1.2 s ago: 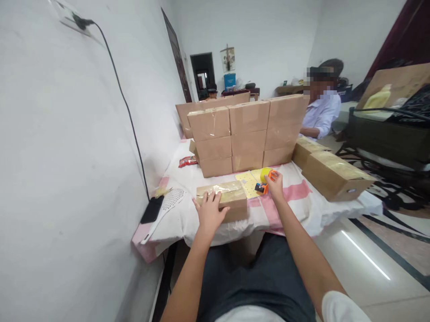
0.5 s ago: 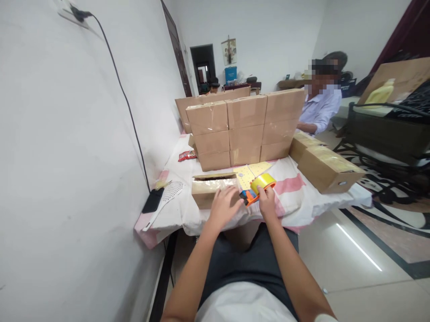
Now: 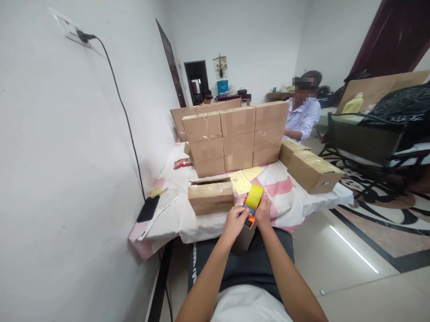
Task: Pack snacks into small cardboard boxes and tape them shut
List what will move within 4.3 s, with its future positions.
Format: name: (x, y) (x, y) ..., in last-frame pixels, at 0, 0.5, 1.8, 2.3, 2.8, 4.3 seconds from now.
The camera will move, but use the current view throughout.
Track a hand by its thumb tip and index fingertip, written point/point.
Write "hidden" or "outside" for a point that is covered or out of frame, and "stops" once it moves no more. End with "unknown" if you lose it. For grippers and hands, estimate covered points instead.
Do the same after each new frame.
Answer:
orange tape dispenser with yellow tape roll: (253, 205) (252, 203) (262, 216) (281, 193) (264, 191) (264, 190)
left hand: (248, 210)/(251, 217) (252, 214)/(255, 220) (255, 228)/(257, 237) (235, 224)/(239, 225) (219, 212)/(214, 200) (190, 188)/(194, 182)

